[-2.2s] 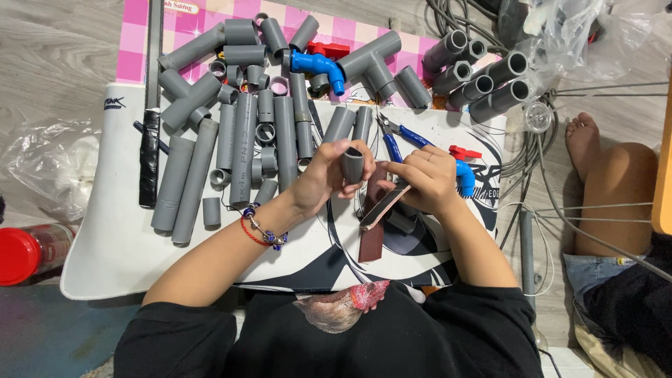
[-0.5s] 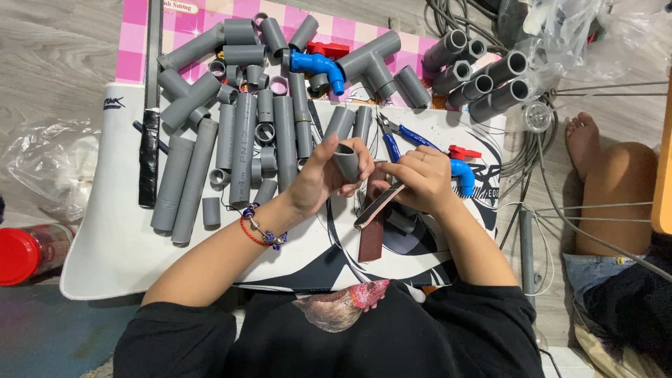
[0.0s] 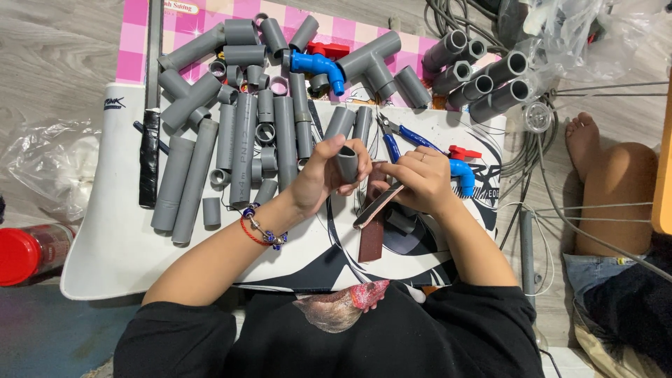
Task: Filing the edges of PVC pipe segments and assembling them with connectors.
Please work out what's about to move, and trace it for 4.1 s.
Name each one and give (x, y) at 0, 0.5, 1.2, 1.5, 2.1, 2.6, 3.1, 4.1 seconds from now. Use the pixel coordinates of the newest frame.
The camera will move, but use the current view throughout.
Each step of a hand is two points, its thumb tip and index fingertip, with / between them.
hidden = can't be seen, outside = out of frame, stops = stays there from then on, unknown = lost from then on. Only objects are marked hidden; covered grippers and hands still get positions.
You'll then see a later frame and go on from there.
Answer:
short gray PVC pipe: (348, 165) (340, 162) (342, 157) (345, 159) (340, 158) (338, 156) (342, 153) (381, 166)
gray sanding file: (383, 201) (383, 200) (382, 200) (382, 200) (381, 200) (380, 200) (380, 200) (409, 189)
left hand: (336, 134)/(361, 166) (324, 122)/(357, 167) (321, 124)/(360, 159) (332, 130)/(359, 160) (323, 122)/(356, 160) (311, 117)/(353, 156) (320, 119)/(358, 152) (383, 172)/(380, 150)
right hand: (375, 176)/(380, 169) (374, 176)/(379, 169) (372, 177)/(377, 169) (372, 177)/(377, 170) (369, 178)/(375, 171) (368, 179)/(375, 171) (368, 179)/(375, 173) (387, 174)/(401, 166)

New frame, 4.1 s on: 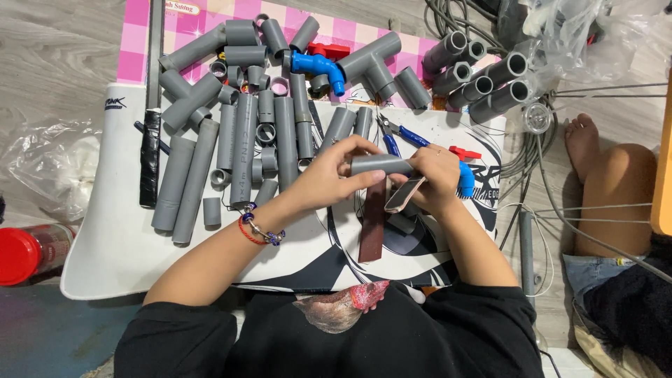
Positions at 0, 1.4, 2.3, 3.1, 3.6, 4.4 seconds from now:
short gray PVC pipe: (382, 166) (365, 159) (370, 171) (366, 162) (363, 156) (360, 150)
gray sanding file: (410, 189) (400, 174) (383, 203) (399, 184) (404, 177) (427, 174)
left hand: (384, 172)/(381, 150) (376, 163)/(362, 153) (387, 179)/(371, 163) (381, 171)/(368, 152) (380, 164)/(367, 144) (367, 149)/(368, 134)
right hand: (388, 174)/(401, 166) (409, 164)/(405, 160) (395, 194)/(393, 183) (399, 185)/(405, 163) (407, 179)/(411, 156) (433, 171)/(429, 153)

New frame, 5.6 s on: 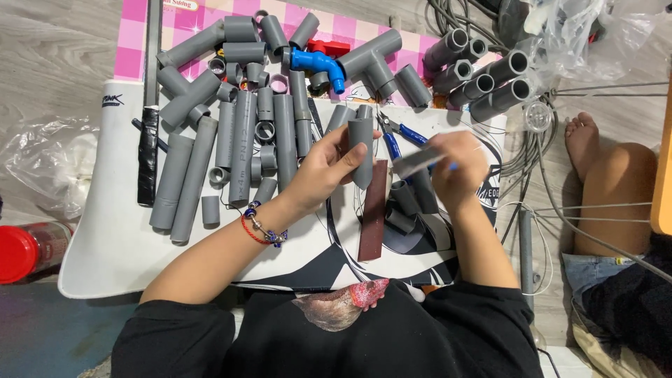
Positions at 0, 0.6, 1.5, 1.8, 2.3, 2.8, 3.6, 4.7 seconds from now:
short gray PVC pipe: (361, 151) (367, 159) (365, 157) (365, 159) (367, 163) stops
gray sanding file: (424, 159) (397, 173) (422, 186) (381, 210) (401, 183) stops
left hand: (364, 146)/(375, 136) (373, 155)/(377, 118) (368, 148)/(374, 116) (369, 149)/(373, 121) (376, 159)/(375, 125) (380, 166)/(377, 129) stops
right hand: (439, 156)/(429, 147) (393, 171)/(391, 168) (423, 172)/(425, 163) (388, 227)/(379, 169) (396, 174)/(398, 176) (386, 184)/(390, 182) (398, 179)/(402, 182) (398, 180)/(405, 184)

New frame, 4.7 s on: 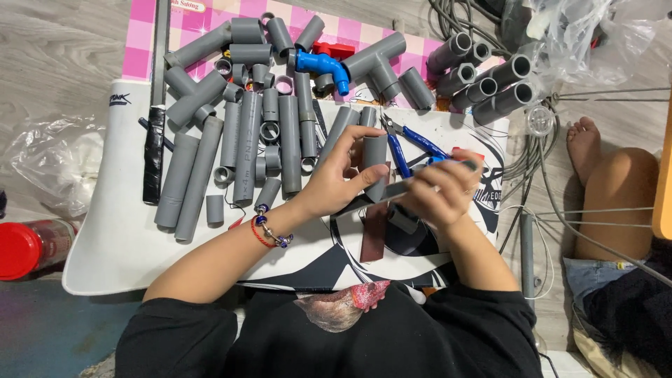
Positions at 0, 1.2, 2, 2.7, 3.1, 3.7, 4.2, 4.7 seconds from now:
gray sanding file: (402, 188) (415, 182) (424, 179) (428, 177) (427, 177) (399, 192) (421, 180) (404, 189)
right hand: (403, 181)/(409, 185) (397, 187)/(414, 179) (423, 173)/(424, 173) (433, 165)/(428, 170) (427, 163)/(428, 171) (394, 190)/(406, 191) (411, 184)/(425, 176) (399, 192)/(409, 191)

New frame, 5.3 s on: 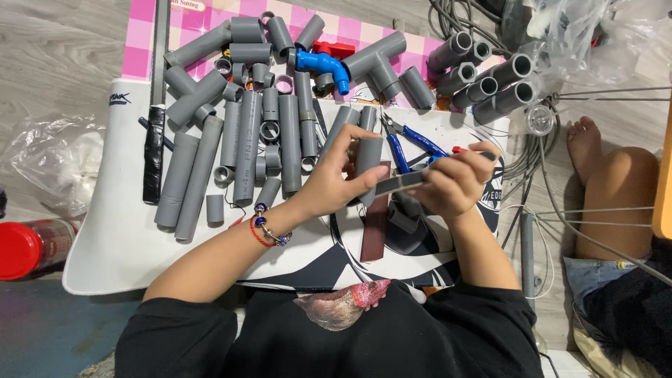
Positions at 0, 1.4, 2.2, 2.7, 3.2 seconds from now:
gray sanding file: (421, 177) (411, 190) (423, 179) (411, 190) (400, 193)
right hand: (409, 182)/(422, 174) (397, 199)/(416, 186) (407, 189)/(424, 171) (398, 193)/(410, 182) (393, 185)/(406, 189)

